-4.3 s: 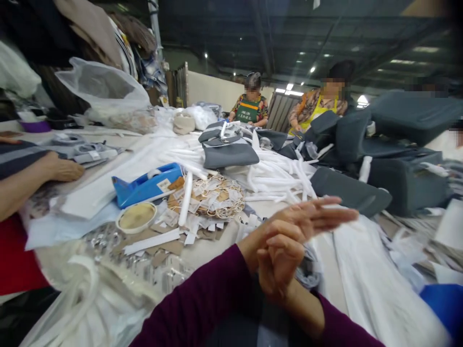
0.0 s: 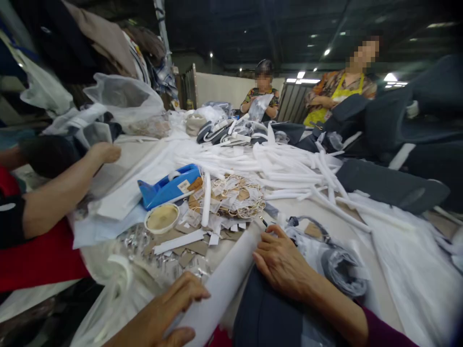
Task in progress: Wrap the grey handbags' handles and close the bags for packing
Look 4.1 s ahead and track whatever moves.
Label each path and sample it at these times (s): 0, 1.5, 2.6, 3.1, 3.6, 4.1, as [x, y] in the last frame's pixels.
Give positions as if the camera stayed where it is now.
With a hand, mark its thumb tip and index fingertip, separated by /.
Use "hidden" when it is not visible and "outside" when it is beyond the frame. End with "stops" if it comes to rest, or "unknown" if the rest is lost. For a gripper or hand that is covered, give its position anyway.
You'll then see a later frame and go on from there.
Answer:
grey handbag with coiled, wrapped handles: [279, 313] [280, 306] [283, 322] [279, 315] [278, 319] [289, 321]
white foam sheet: [221, 284] [232, 295] [240, 283] [248, 262] [246, 258] [250, 249]
left hand: [185, 335]/[203, 299] [240, 271]/[251, 248] [214, 317]/[236, 317] [251, 285]/[248, 274] [250, 287]/[256, 272] [257, 297]/[263, 288]
right hand: [253, 254]/[261, 268] [268, 253]/[268, 266] [258, 253]/[264, 269] [259, 252]/[263, 268] [250, 261]/[259, 268] [248, 264]/[259, 270]

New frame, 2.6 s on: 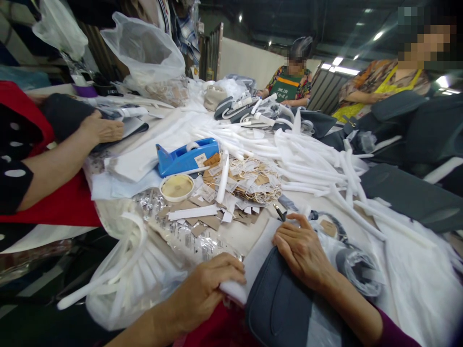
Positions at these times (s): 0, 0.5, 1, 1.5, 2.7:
grey handbag with coiled, wrapped handles: [297, 304] [293, 297] [292, 300] [303, 304] [319, 327]
white foam sheet: [255, 260] [264, 243] [262, 238] [268, 232] hidden
left hand: [226, 285]/[248, 289] [264, 264]/[262, 254] [266, 266]/[272, 254] [272, 276]/[277, 270] [294, 276]/[279, 244]
right hand: [277, 237]/[278, 252] [278, 236]/[278, 251] [267, 242]/[273, 251] [266, 245]/[274, 252] [269, 243]/[276, 249]

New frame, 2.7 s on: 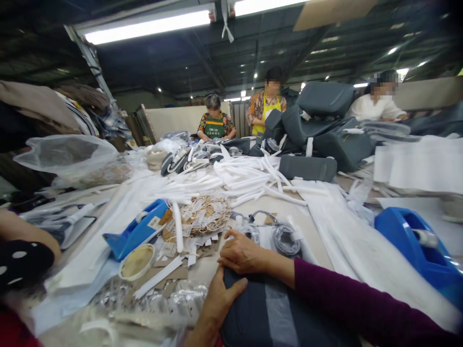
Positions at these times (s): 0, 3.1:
grey handbag with coiled, wrapped handles: [271, 304] [207, 163]
left hand: [243, 277]/[235, 259] [186, 158]/[183, 166]
right hand: [219, 264]/[229, 265] [232, 151]/[235, 157]

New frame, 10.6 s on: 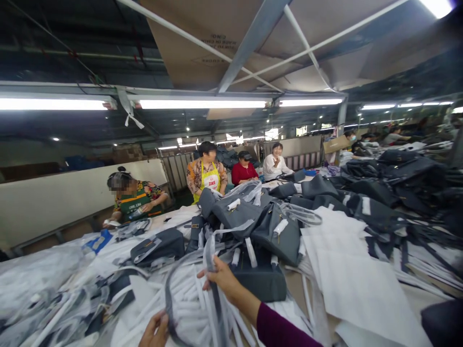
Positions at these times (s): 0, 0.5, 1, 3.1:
left hand: [166, 314]/[162, 317] [201, 273]/[206, 276] [209, 295]/[210, 294] [129, 192]/[128, 185]
right hand: [205, 275]/[204, 262] [202, 321]/[197, 310] [202, 234]/[193, 245] [201, 308]/[201, 312]

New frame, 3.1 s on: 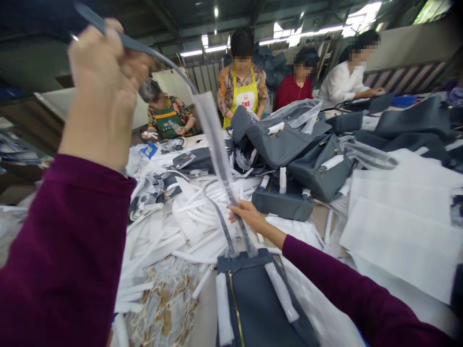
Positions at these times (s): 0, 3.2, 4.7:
grey handbag with gold zipper: [259, 304] outside outside
white foam sheet: [402, 241] [258, 283] [249, 314]
left hand: [139, 70]/[137, 62] outside outside/[211, 323]
right hand: [231, 209]/[231, 211] [304, 343]/[297, 294] outside

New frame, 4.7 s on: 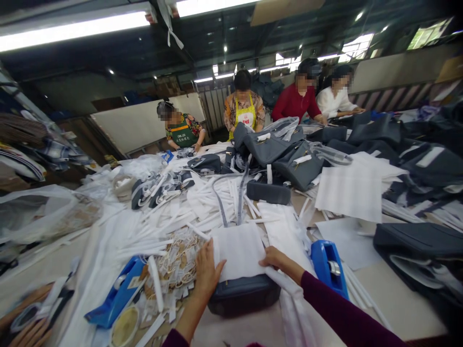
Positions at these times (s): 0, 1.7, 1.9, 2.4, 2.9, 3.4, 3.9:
grey handbag with gold zipper: [242, 280] [239, 274] [240, 278] [242, 279] [248, 295] [256, 305] [261, 307]
left hand: [221, 258]/[214, 241] [244, 254]/[248, 243] [242, 247]/[244, 242] [240, 319]/[249, 316] [216, 256]/[212, 245] [248, 244]/[241, 230] [250, 255]/[245, 249]
right hand: [262, 266]/[265, 261] [242, 280]/[241, 284] [253, 280]/[245, 286] [248, 248]/[238, 247] [247, 238]/[241, 233] [260, 255]/[260, 262] [259, 253]/[250, 247]

